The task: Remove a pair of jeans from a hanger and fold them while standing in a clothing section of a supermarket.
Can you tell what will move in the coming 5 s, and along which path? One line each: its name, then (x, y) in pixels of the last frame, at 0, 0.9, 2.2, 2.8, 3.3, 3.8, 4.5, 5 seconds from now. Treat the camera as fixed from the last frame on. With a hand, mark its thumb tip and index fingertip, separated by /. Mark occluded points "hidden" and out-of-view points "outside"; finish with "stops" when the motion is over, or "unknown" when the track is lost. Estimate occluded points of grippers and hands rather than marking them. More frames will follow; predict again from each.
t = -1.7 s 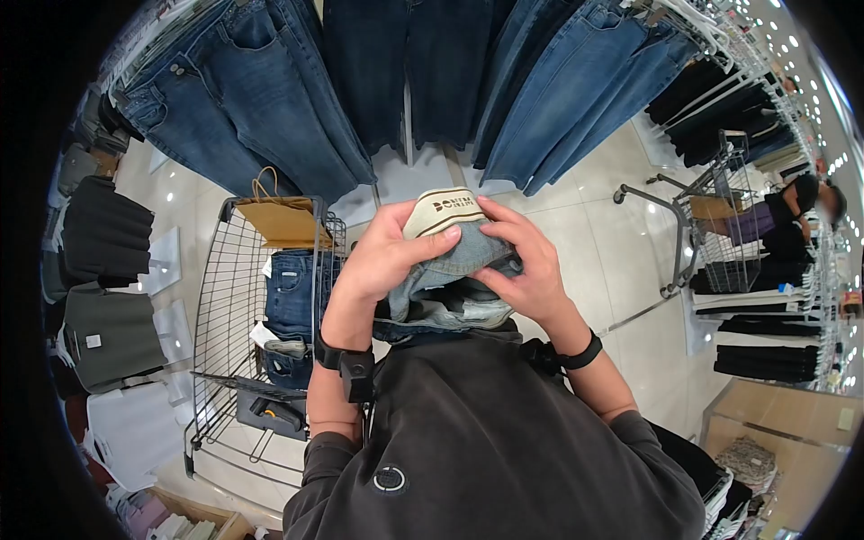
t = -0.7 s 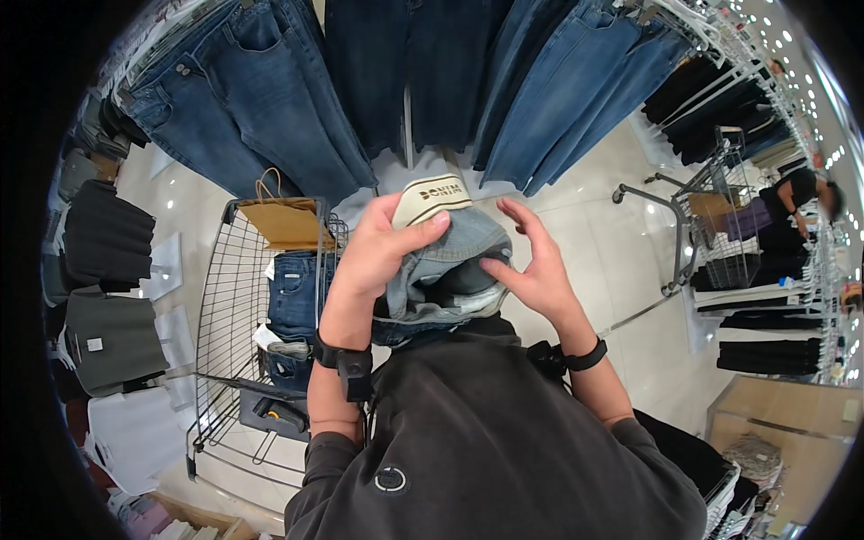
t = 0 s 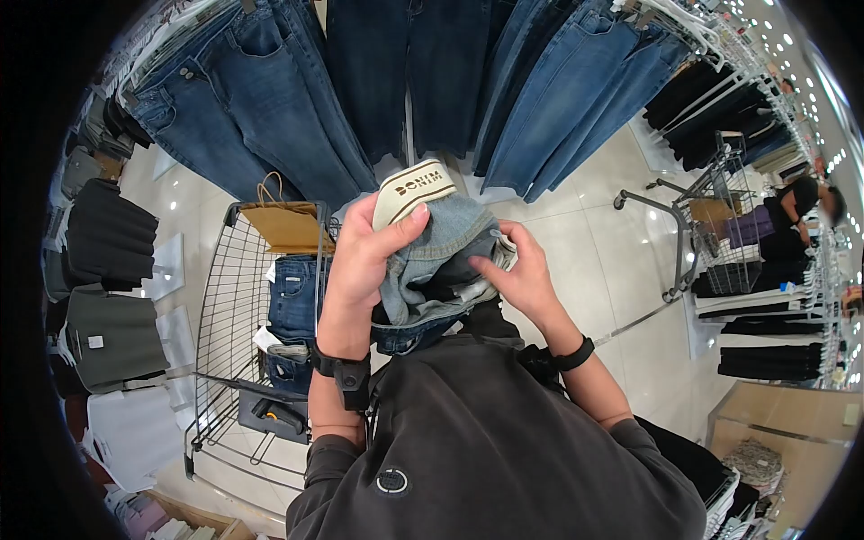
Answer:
blue jeans with cream inner waistband: (439, 263) (454, 264) (468, 269) (469, 281) (486, 268) (492, 266) (481, 259) (464, 253)
left hand: (425, 208)/(434, 185) (413, 198)/(424, 188) (468, 238)/(474, 207) (483, 270)/(486, 211) (429, 275)/(404, 231) (426, 274)/(424, 273) (396, 231)/(412, 226) (374, 217)/(368, 198)
right hand: (478, 259)/(496, 234) (542, 235)/(531, 250) (520, 244)/(516, 212) (497, 266)/(476, 270) (535, 211)/(505, 224) (561, 200)/(531, 203) (575, 199)/(550, 199) (556, 244)/(560, 226)

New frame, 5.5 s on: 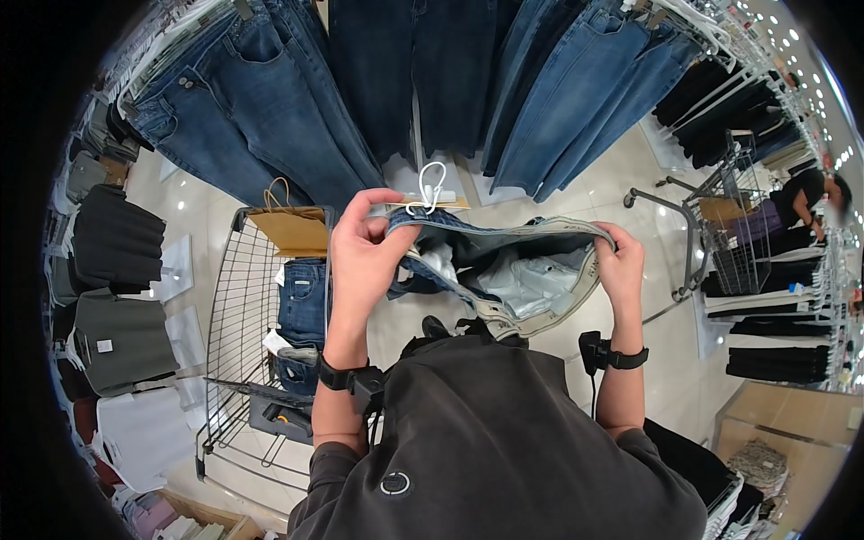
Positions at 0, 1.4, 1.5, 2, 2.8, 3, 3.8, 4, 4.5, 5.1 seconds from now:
blue jeans with cream inner waistband: (497, 267) (502, 233) (518, 222) (585, 211) (543, 217) (507, 234) (506, 242) (479, 239) (526, 182) (553, 143)
left hand: (416, 222)/(403, 200) (451, 304)/(442, 249) (456, 314)/(449, 264) (478, 273)/(471, 226) (460, 268)/(468, 210) (501, 305)/(498, 215) (468, 247)/(463, 227) (444, 232)/(438, 208) (383, 144)/(367, 143) (391, 121)/(384, 108)
right hand: (600, 238)/(595, 224) (540, 190)/(543, 203) (567, 180)/(574, 201) (711, 197)/(698, 179) (603, 194)/(610, 199) (526, 250)/(550, 245) (559, 282)/(594, 244) (554, 258)/(570, 223) (627, 166)/(630, 145) (658, 114)/(660, 102)

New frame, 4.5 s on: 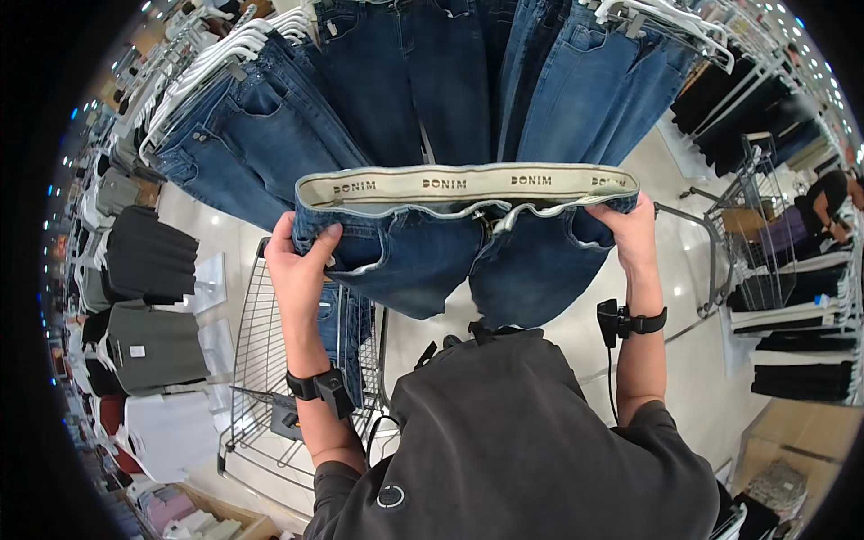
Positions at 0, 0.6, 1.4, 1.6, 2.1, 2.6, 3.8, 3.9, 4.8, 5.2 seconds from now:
blue jeans with cream inner waistband: (466, 240) (489, 200) (456, 178) (461, 174) (461, 194) (484, 221) (357, 299) (352, 297) (465, 249) (463, 239)
left hand: (337, 220)/(326, 220) (343, 198)/(337, 187) (312, 179)/(307, 168) (314, 180)/(308, 170) (463, 230)/(425, 132) (456, 225)/(457, 208) (170, 295)/(151, 279) (161, 294)/(142, 278) (368, 210)/(352, 189) (438, 238)/(429, 213)
right hand: (588, 206)/(592, 182) (621, 144)/(625, 129) (587, 120)/(593, 106) (585, 123)/(594, 110) (493, 190)/(499, 168) (506, 228)/(499, 170) (497, 294)/(497, 288) (502, 297)/(503, 293) (583, 247)/(574, 253) (499, 189)/(487, 190)

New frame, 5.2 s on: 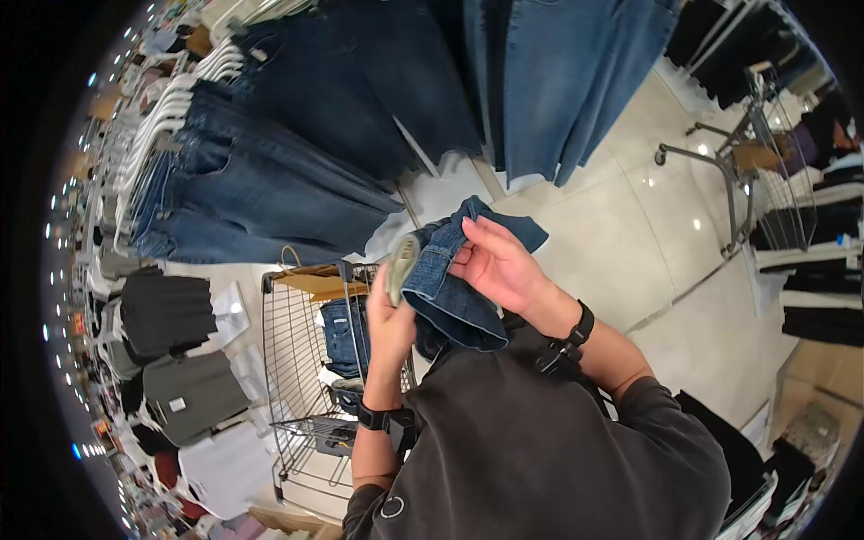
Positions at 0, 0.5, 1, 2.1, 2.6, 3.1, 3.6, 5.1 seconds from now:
blue jeans with cream inner waistband: (445, 283) (423, 333) (443, 318) (419, 291) (428, 278) (427, 281) (439, 288) (422, 278)
left hand: (420, 282)/(405, 251) (421, 306)/(417, 285) (432, 323)/(432, 316) (379, 304)/(388, 299) (373, 294)/(381, 286) (383, 294)/(390, 295) (391, 299)/(396, 291) (383, 300)/(386, 294)
right hand: (473, 221)/(459, 227) (407, 295)/(393, 250) (448, 234)/(441, 248) (470, 275)/(482, 265) (517, 219)/(481, 223) (493, 239)/(494, 228) (482, 213)/(468, 225) (480, 275)/(459, 249)

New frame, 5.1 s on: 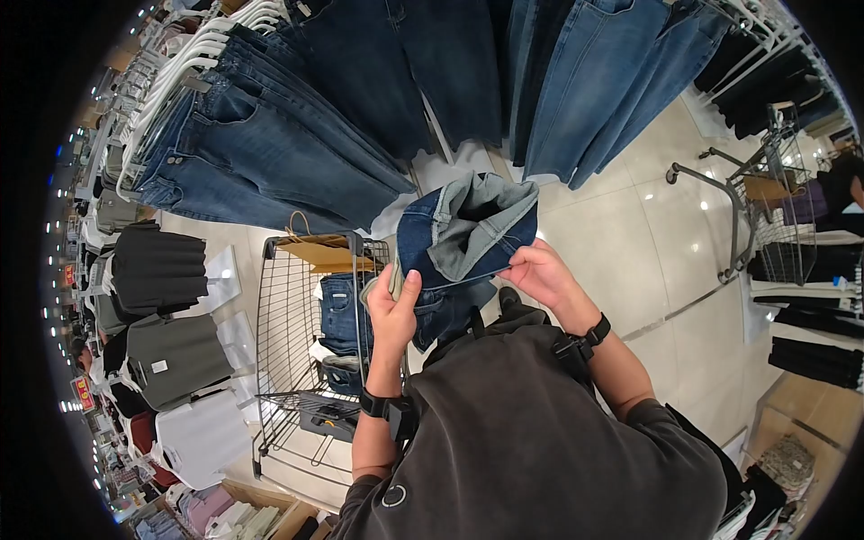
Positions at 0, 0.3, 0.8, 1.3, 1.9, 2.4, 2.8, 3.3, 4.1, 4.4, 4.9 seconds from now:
blue jeans with cream inner waistband: (456, 254) (461, 256) (477, 263) (474, 273) (470, 258) (457, 241) (485, 256) (441, 288) (490, 248) (523, 244) (519, 257)
left hand: (416, 271)/(417, 266) (421, 272)/(420, 267) (445, 297)/(438, 287) (433, 284)/(428, 271) (424, 263)/(417, 251) (403, 252)/(399, 235) (481, 262)/(482, 232) (416, 316)/(395, 256) (391, 254)/(392, 245) (413, 262)/(409, 246) (464, 259)/(474, 238)
right hand: (514, 259)/(495, 231) (527, 247)/(509, 226) (566, 209)/(545, 231) (550, 235)/(542, 242) (579, 215)/(586, 213) (632, 225)/(639, 215) (479, 262)/(471, 216) (466, 283)/(473, 262) (658, 159)/(652, 170) (652, 172)/(655, 186) (529, 267)/(557, 175)

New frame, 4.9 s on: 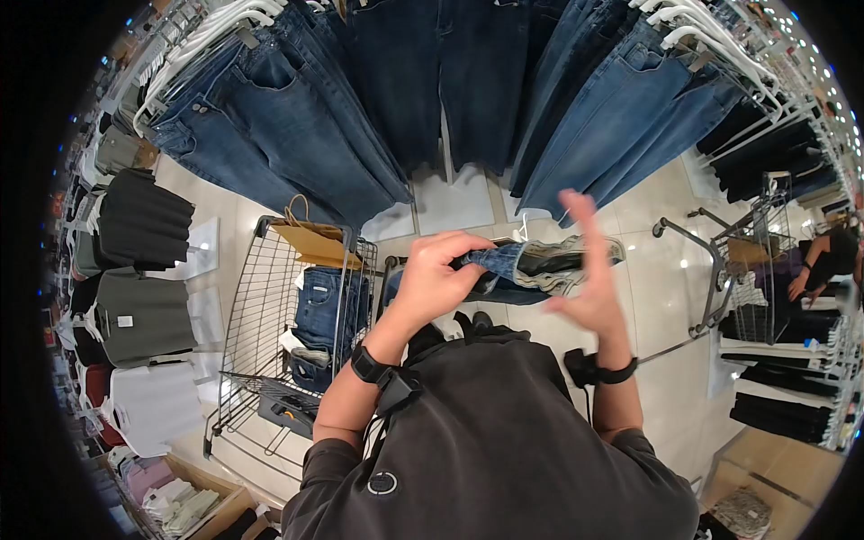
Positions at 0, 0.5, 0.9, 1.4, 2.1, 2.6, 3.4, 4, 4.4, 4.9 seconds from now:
blue jeans with cream inner waistband: (527, 270) (488, 266) (547, 246) (613, 247) (613, 275) (630, 293) (530, 268) (458, 281) (461, 257) (488, 284)
left hand: (476, 264)/(489, 246) (475, 273)/(471, 235) (473, 289)/(469, 269) (483, 297)/(476, 279) (409, 286)/(409, 277) (407, 297)/(408, 292) (397, 242)/(404, 246) (437, 210)/(438, 212) (431, 222)/(468, 221) (478, 267)/(478, 236)
right hand: (539, 278)/(576, 203) (517, 246)/(516, 233) (612, 186)/(617, 179) (781, 157)/(776, 161) (862, 232)/(861, 235) unknown

